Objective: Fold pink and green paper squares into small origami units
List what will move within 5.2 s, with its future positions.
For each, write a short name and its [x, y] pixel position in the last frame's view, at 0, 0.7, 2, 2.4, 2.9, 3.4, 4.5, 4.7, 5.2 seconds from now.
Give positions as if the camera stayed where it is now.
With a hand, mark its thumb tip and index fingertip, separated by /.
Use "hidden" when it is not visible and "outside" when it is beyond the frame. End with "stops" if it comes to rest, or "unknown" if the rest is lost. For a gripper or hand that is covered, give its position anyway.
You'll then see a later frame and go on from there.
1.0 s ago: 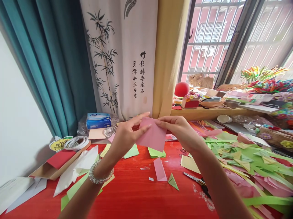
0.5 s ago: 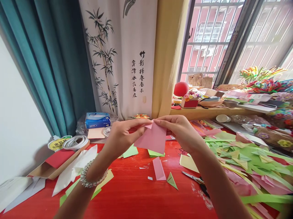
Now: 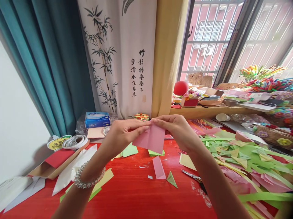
pink origami paper square: [152, 138] [152, 137] [150, 135] [144, 136] [143, 139] [144, 141] [143, 147] [145, 147] [155, 132]
left hand: [149, 128]/[152, 124] [149, 129]/[149, 130] [147, 123]/[146, 128] [143, 122]/[141, 128] [145, 127]/[143, 130] [147, 127]/[144, 132] [147, 125]/[145, 132] [150, 128]/[147, 132] [151, 129]/[149, 131]
right hand: [153, 120]/[150, 124] [151, 120]/[149, 125] [150, 122]/[147, 119] [149, 126]/[142, 123] [147, 132]/[141, 128] [145, 139]/[145, 140] [144, 134]/[149, 143] [143, 134]/[150, 143] [154, 118]/[153, 122]

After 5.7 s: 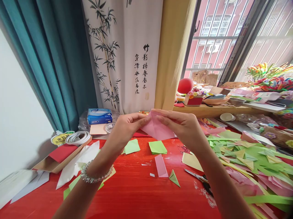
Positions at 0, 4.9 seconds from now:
pink origami paper square: [157, 127] [154, 184]
right hand: [160, 116]/[152, 112] [155, 177]/[149, 171]

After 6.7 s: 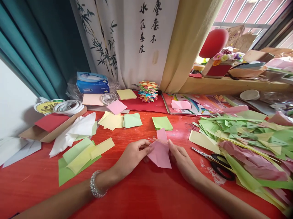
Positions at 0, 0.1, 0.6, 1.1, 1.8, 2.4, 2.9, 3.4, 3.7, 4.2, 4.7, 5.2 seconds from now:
pink origami paper square: [159, 153] [159, 154] [159, 157] [160, 159] [160, 165] [158, 163] [157, 159] [160, 144] [159, 144] [160, 145] [162, 142] [161, 145]
left hand: [157, 146]/[157, 150] [156, 144]/[157, 149] [155, 145]/[156, 154] [157, 149]/[154, 158] [158, 151]/[156, 156] [156, 149]/[154, 156] [154, 146]/[152, 151] [154, 142]/[152, 146] [157, 148]/[154, 150] [157, 148]/[154, 153] [160, 153]/[156, 157] [159, 154]/[154, 158]
right hand: [166, 143]/[154, 141] [171, 139]/[153, 143] [161, 147]/[153, 156] [159, 148]/[163, 162] [155, 152]/[168, 163] [155, 152]/[167, 163] [159, 148]/[160, 156] [158, 149]/[158, 153] [159, 148]/[162, 155] [159, 148]/[158, 154] [162, 145]/[161, 152] [160, 148]/[159, 155]

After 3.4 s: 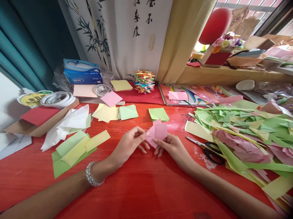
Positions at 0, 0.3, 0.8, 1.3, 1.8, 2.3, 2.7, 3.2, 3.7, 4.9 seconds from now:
pink origami paper square: [156, 134] [155, 134] [156, 135] [158, 132] [156, 135] [152, 140] [154, 144] [154, 147] [154, 149] [153, 139]
left hand: [150, 133]/[147, 137] [153, 138]/[149, 141] [153, 138]/[150, 143] [155, 143]/[152, 147] [154, 143]/[150, 148] [149, 135]/[151, 137] [150, 135]/[153, 133] [152, 136]/[155, 137] [153, 140]/[152, 145] [150, 136]/[152, 134]
right hand: [154, 139]/[154, 143] [155, 138]/[158, 145] [154, 138]/[154, 144] [158, 135]/[157, 142] [156, 138]/[155, 145] [157, 137]/[155, 142] [159, 135]/[155, 134] [159, 137]/[153, 138] [156, 137]/[154, 142] [158, 138]/[154, 133]

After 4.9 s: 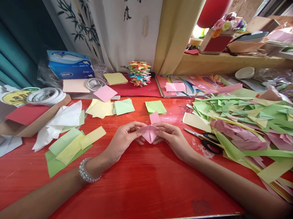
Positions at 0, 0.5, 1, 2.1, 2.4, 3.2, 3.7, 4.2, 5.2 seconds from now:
pink origami paper square: [150, 133] [150, 136] [149, 133] [149, 143] [146, 141] [149, 131] [151, 130] [150, 131] [148, 135]
left hand: [147, 130]/[149, 128] [146, 132]/[149, 128] [150, 134]/[151, 136] [150, 135]/[150, 135] [148, 134]/[147, 127] [147, 134]/[148, 123] [143, 134]/[150, 131] [145, 132]/[149, 131] [148, 133]/[144, 131]
right hand: [155, 131]/[150, 127] [154, 132]/[153, 136] [150, 137]/[151, 141] [154, 132]/[154, 137] [150, 136]/[150, 142] [156, 129]/[152, 126] [157, 130]/[152, 124] [155, 131]/[153, 131] [152, 134]/[152, 141]

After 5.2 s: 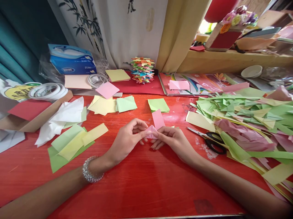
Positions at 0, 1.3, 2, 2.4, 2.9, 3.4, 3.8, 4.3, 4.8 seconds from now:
pink origami paper square: [152, 133] [150, 140] [154, 133] [155, 134] [154, 131] [152, 133] [152, 135] [149, 135] [147, 137]
left hand: [151, 131]/[147, 129] [154, 134]/[143, 143] [153, 135]/[157, 125] [152, 136]/[159, 126] [151, 133]/[157, 126] [153, 135]/[157, 133] [152, 134]/[154, 136] [153, 136]/[153, 139] [154, 138]/[152, 141]
right hand: [156, 132]/[155, 139] [150, 146]/[153, 157] [154, 135]/[156, 144] [155, 134]/[157, 146] [155, 139]/[154, 130] [153, 139]/[151, 140] [152, 140]/[151, 145] [152, 141]/[153, 148] [153, 142]/[158, 153]

